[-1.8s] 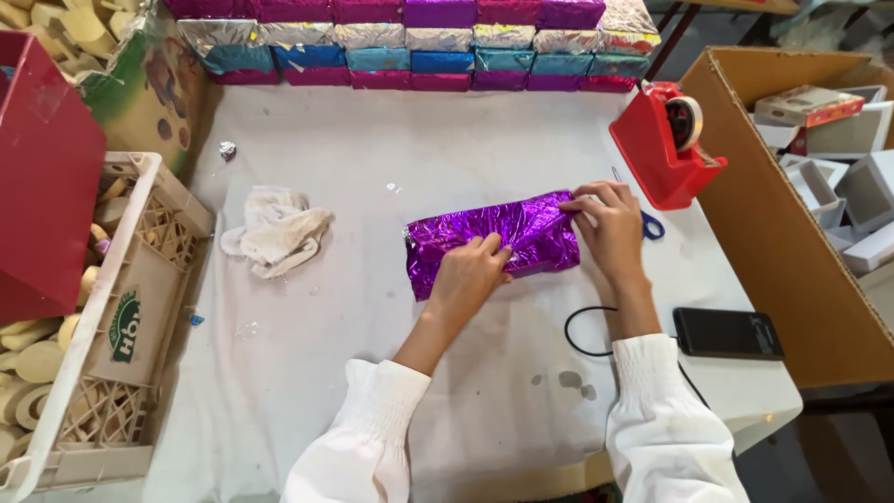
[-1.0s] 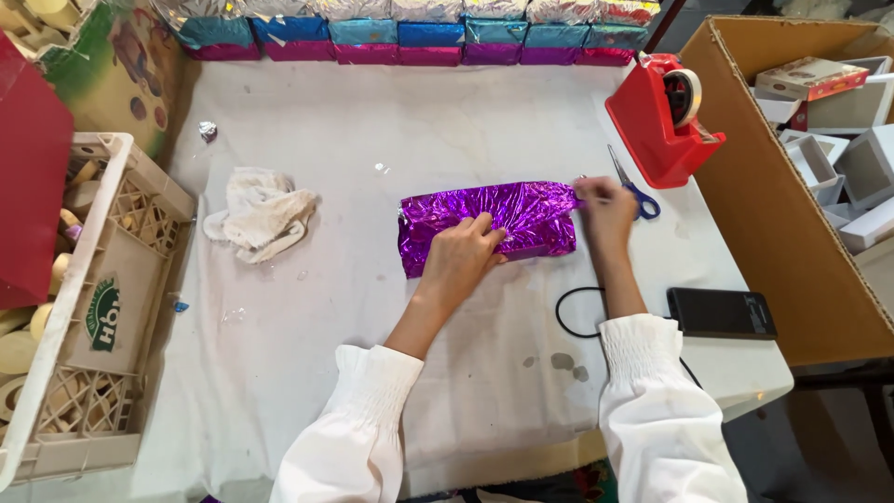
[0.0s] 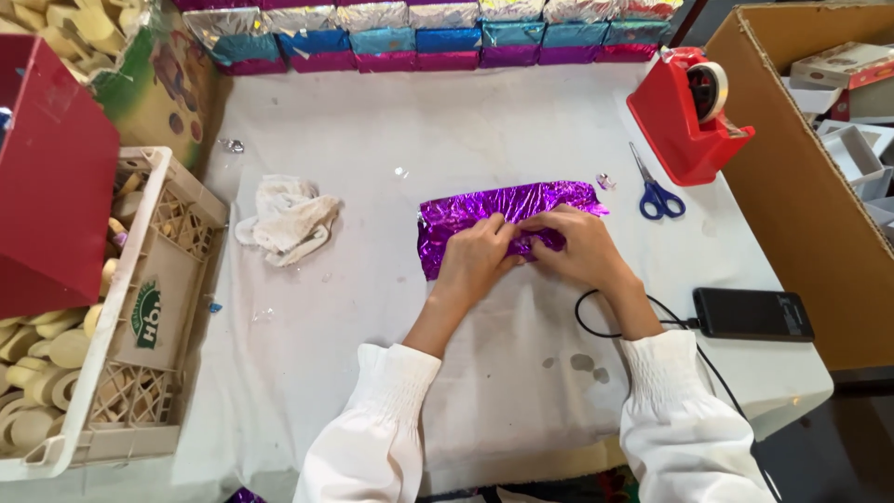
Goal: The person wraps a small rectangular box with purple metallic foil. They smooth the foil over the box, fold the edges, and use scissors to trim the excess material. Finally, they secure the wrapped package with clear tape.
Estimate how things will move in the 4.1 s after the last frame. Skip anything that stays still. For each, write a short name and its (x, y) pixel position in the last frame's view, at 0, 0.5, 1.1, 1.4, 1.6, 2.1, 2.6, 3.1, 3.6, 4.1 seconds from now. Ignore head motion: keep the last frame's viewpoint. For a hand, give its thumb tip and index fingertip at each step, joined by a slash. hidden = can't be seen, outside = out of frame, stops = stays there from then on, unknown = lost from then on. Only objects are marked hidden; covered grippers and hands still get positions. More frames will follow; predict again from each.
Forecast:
left hand: (522, 262)/(510, 234) (459, 240)/(459, 220) (485, 235)/(482, 209) (490, 262)/(480, 251) (493, 261)/(479, 252) (511, 259)/(509, 231) (509, 260)/(514, 208) (510, 259)/(513, 202) (509, 260)/(512, 201) (491, 256)/(495, 193)
right hand: (535, 244)/(523, 223) (518, 254)/(516, 223) (515, 253)/(512, 237) (515, 254)/(514, 236) (516, 255)/(516, 237) (516, 252)/(521, 236) (523, 247)/(523, 235) (527, 254)/(528, 244) (624, 182)/(626, 175) (641, 206)/(656, 194)

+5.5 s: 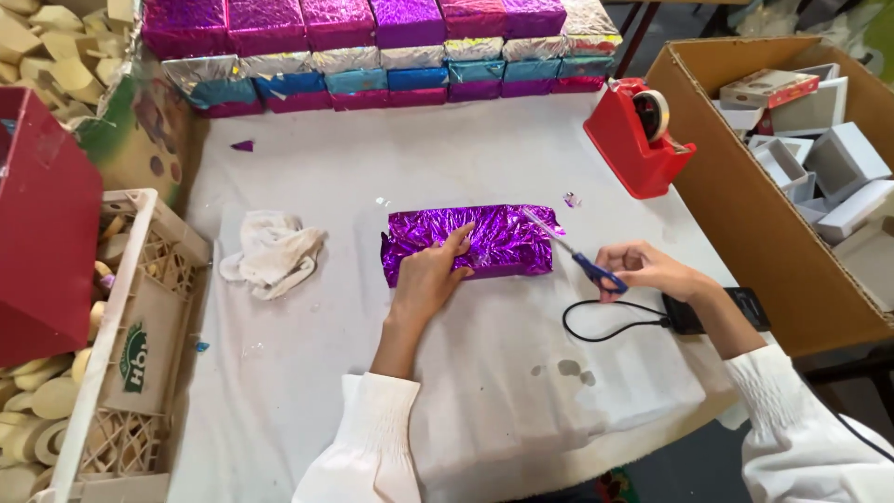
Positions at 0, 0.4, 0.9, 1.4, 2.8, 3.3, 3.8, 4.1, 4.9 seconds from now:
blue-handled scissors: (580, 258) (580, 266) (569, 251) (564, 247) (545, 247) stops
right hand: (608, 276)/(604, 277) (609, 279)/(611, 285) (599, 256)/(605, 264) (593, 250)/(600, 259) (578, 248)/(578, 256) (578, 254)/(581, 254) (573, 256)/(582, 251) (572, 253)/(580, 251) (571, 253)/(585, 260)

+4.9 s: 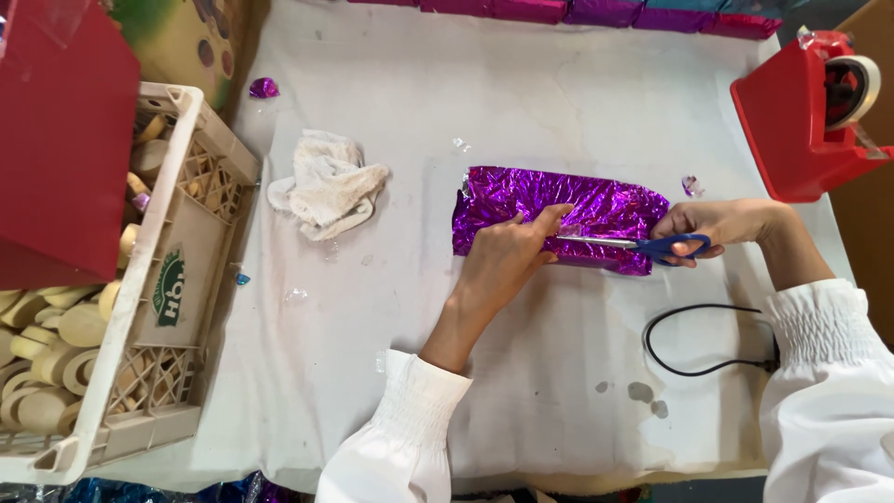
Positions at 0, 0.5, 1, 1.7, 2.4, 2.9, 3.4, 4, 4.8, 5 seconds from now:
box wrapped in purple foil: (559, 218) (562, 222) (565, 227) (581, 230) (576, 234) (570, 227) (567, 226) stops
blue-handled scissors: (637, 245) (644, 248) (688, 266) (693, 192) (713, 212) stops
left hand: (554, 256)/(565, 200) (557, 258)/(569, 202) (561, 260)/(570, 209) (570, 271)/(577, 217) (571, 265)/(570, 218) (565, 259)/(571, 214) (574, 264)/(553, 240) (471, 181)/(433, 178) (566, 264)/(571, 211) (563, 257)/(559, 225)
right hand: (676, 256)/(684, 264) (674, 267)/(691, 269) (721, 301)/(734, 305) (715, 238)/(719, 227) (585, 269)/(592, 237) (581, 269)/(583, 244) (584, 267)/(584, 246) (573, 263)/(579, 242) (579, 265)/(586, 245) (582, 263)/(586, 243)

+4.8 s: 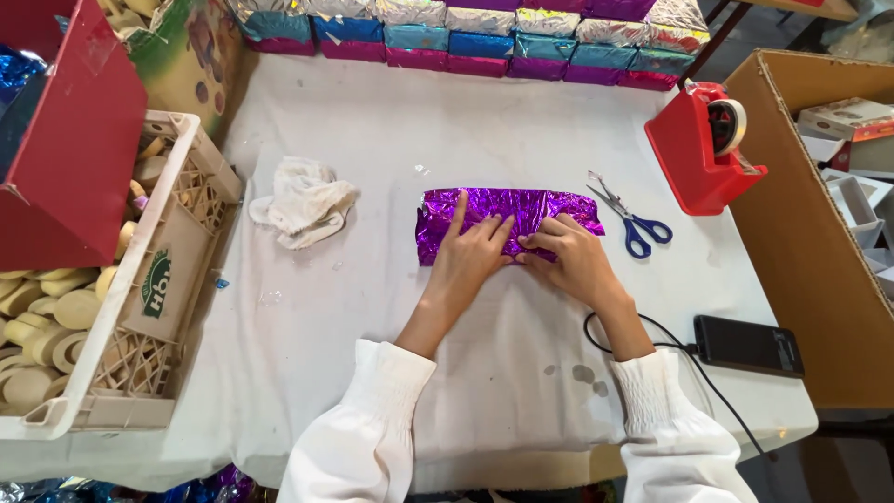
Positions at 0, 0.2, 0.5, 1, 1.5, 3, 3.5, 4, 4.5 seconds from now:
left hand: (512, 262)/(511, 217) (509, 256)/(504, 230) (514, 250)/(506, 230) (516, 253)/(509, 226) (520, 243)/(515, 208) (514, 257)/(501, 242) (505, 254)/(491, 241) (520, 249)/(505, 232) (518, 256)/(503, 239)
right hand: (521, 261)/(525, 243) (523, 258)/(525, 241) (526, 255)/(527, 237) (526, 252)/(524, 225) (527, 239)/(526, 226) (526, 264)/(522, 243) (522, 256)/(519, 242) (543, 246)/(541, 233) (792, 123)/(781, 121)

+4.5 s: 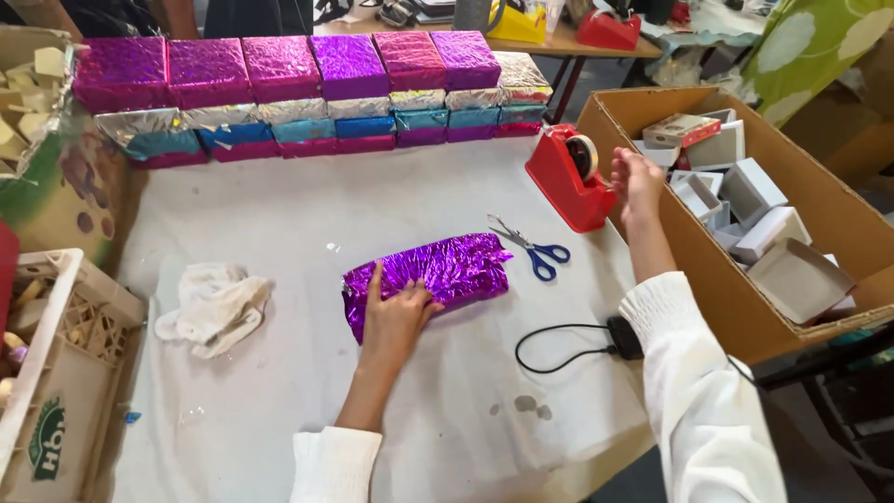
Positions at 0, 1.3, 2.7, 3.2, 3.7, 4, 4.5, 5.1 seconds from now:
right hand: (629, 148)/(622, 148) (608, 154)/(611, 157) (626, 186)/(639, 184) (622, 193)/(635, 194) (626, 191)/(637, 193) (619, 192)/(630, 196) (618, 197)/(632, 196) (628, 192)/(637, 195)

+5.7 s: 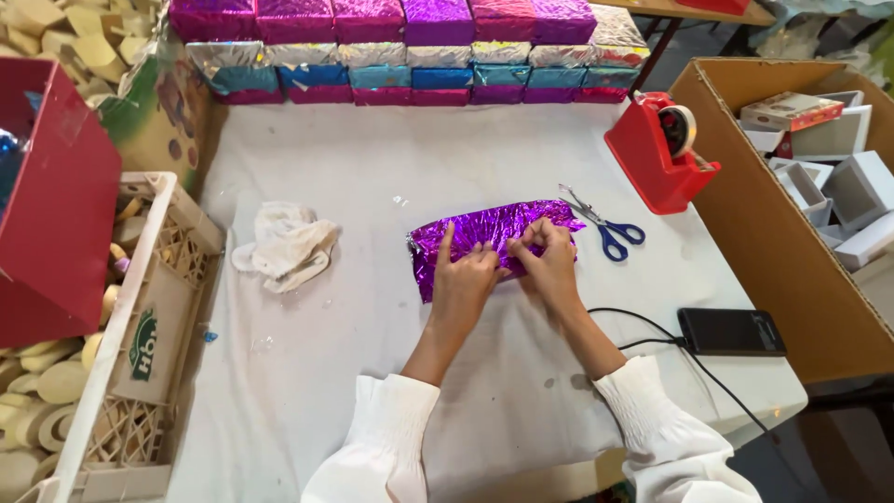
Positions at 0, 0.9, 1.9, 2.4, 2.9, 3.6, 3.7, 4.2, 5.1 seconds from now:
box wrapped in purple foil: (492, 246) (494, 249) (492, 247) (493, 247) (496, 247) (510, 254) (509, 253) (510, 251) (500, 250)
left hand: (508, 271)/(493, 260) (510, 275)/(491, 261) (510, 272)/(491, 261) (508, 273)/(491, 260) (508, 274)/(492, 258) outside outside outside (583, 334)/(588, 294)
right hand: (510, 242)/(527, 243) (509, 255)/(531, 256) (517, 263)/(550, 258) (529, 257)/(559, 253) (520, 273)/(519, 260) (530, 278)/(534, 267) (530, 279)/(533, 268) stops

